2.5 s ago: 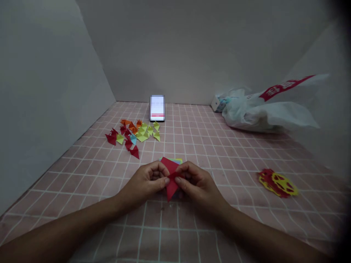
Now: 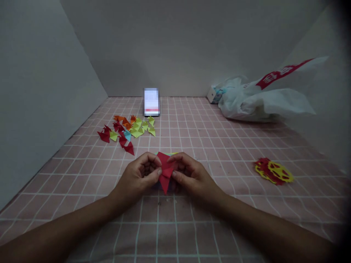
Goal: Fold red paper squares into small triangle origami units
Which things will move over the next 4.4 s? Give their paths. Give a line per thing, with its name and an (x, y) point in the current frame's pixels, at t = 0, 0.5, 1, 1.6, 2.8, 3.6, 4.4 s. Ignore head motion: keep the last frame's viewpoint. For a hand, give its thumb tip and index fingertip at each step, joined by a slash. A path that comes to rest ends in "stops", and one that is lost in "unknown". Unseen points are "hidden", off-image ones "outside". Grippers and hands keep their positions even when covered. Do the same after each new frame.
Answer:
left hand: (164, 170)/(160, 168) (168, 172)/(164, 174) (166, 174)/(163, 168) (165, 170)/(161, 167) (164, 171)/(164, 168) (166, 172)/(162, 179) (166, 173)/(162, 182)
right hand: (171, 174)/(168, 167) (175, 171)/(172, 169) (175, 175)/(171, 179) (174, 178)/(169, 185) (167, 174)/(173, 183) (170, 173)/(176, 183) (167, 176)/(169, 184)

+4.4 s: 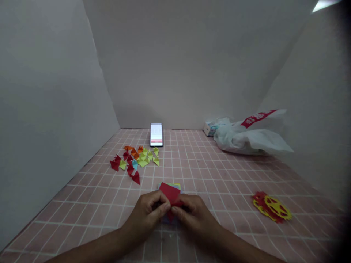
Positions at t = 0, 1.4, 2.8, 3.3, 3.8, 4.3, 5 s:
folded red origami paper: (171, 209) (171, 201) (172, 203) (175, 201) (176, 206) (175, 206) (176, 211)
left hand: (171, 204)/(167, 213) (171, 196)/(166, 206) (171, 198)/(167, 208) (172, 203)/(169, 201) (176, 214)/(174, 205) (170, 216)/(176, 205) (170, 212)/(166, 223)
right hand: (171, 207)/(172, 216) (175, 201)/(177, 208) (176, 207)/(177, 209) (177, 207)/(180, 212) (178, 211)/(177, 214) (177, 211)/(177, 215) (182, 214)/(179, 215)

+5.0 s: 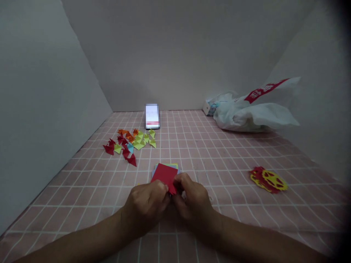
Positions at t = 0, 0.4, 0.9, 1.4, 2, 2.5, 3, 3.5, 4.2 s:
folded red origami paper: (172, 189) (173, 190) (171, 190) (172, 191) (172, 196) (171, 198) (172, 196) (171, 193) (170, 192)
left hand: (166, 190)/(162, 200) (165, 193)/(165, 203) (169, 179)/(168, 186) (168, 182)/(166, 190) (169, 186)/(166, 189) (169, 187)/(164, 192) (169, 187)/(166, 190) (168, 185)/(164, 190) (166, 184)/(163, 189)
right hand: (178, 191)/(175, 193) (182, 190)/(176, 188) (174, 187)/(171, 193) (174, 187)/(167, 189) (172, 189)/(172, 199) (173, 190)/(170, 199) (174, 191)/(173, 201) (175, 187)/(171, 196) (173, 186)/(171, 189)

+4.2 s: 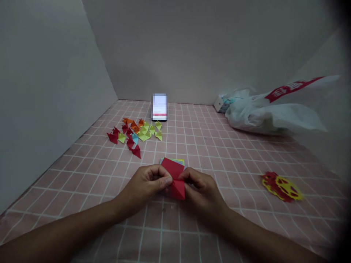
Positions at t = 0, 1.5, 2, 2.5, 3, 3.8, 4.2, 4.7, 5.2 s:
folded red origami paper: (177, 189) (179, 190) (177, 178) (176, 176) (179, 177) (177, 182) (176, 177) (176, 177) (177, 182)
left hand: (173, 180)/(169, 185) (175, 185)/(170, 188) (172, 175)/(168, 179) (172, 176)/(167, 179) (174, 181)/(172, 185) (177, 181)/(174, 185) (176, 182)/(172, 183) (177, 183)/(175, 186) (179, 187)/(173, 194)
right hand: (180, 183)/(178, 186) (181, 184)/(179, 190) (179, 175)/(183, 180) (183, 178)/(183, 175) (179, 178)/(177, 180) (180, 177)/(179, 191) (178, 181)/(176, 187) (180, 177)/(181, 184) (179, 178)/(182, 188)

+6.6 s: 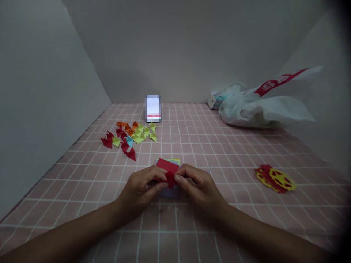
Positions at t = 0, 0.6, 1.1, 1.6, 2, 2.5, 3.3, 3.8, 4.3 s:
folded red origami paper: (170, 178) (172, 183) (168, 179) (168, 185) (168, 187) (168, 190) (165, 188) (168, 187) (168, 189)
left hand: (166, 182)/(168, 186) (168, 185)/(171, 186) (164, 178)/(166, 182) (164, 178)/(166, 176) (166, 181)/(165, 188) (167, 185)/(166, 190) (166, 182)/(166, 187) (169, 183)/(168, 188) (169, 181)/(168, 189)
right hand: (176, 176)/(177, 187) (176, 179)/(178, 188) (174, 183)/(175, 186) (174, 183)/(176, 189) (174, 185)/(175, 191) (171, 186)/(175, 193) (170, 189)/(169, 194) (172, 186)/(176, 193) (173, 184)/(177, 191)

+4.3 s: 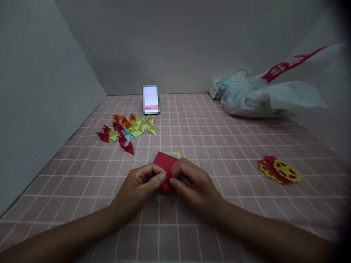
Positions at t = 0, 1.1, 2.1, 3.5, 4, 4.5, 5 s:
folded red origami paper: (167, 183) (168, 183) (167, 176) (168, 171) (168, 174) (167, 174) (165, 176)
left hand: (168, 176)/(167, 184) (166, 178)/(166, 181) (163, 172)/(159, 174) (163, 169)/(156, 177) (167, 173)/(161, 180) (166, 173)/(158, 182) (167, 176)/(159, 183)
right hand: (172, 179)/(176, 186) (171, 179)/(171, 181) (165, 181)/(172, 190) (176, 163)/(180, 177) (170, 171)/(175, 188) (173, 167)/(177, 179) (169, 174)/(176, 185)

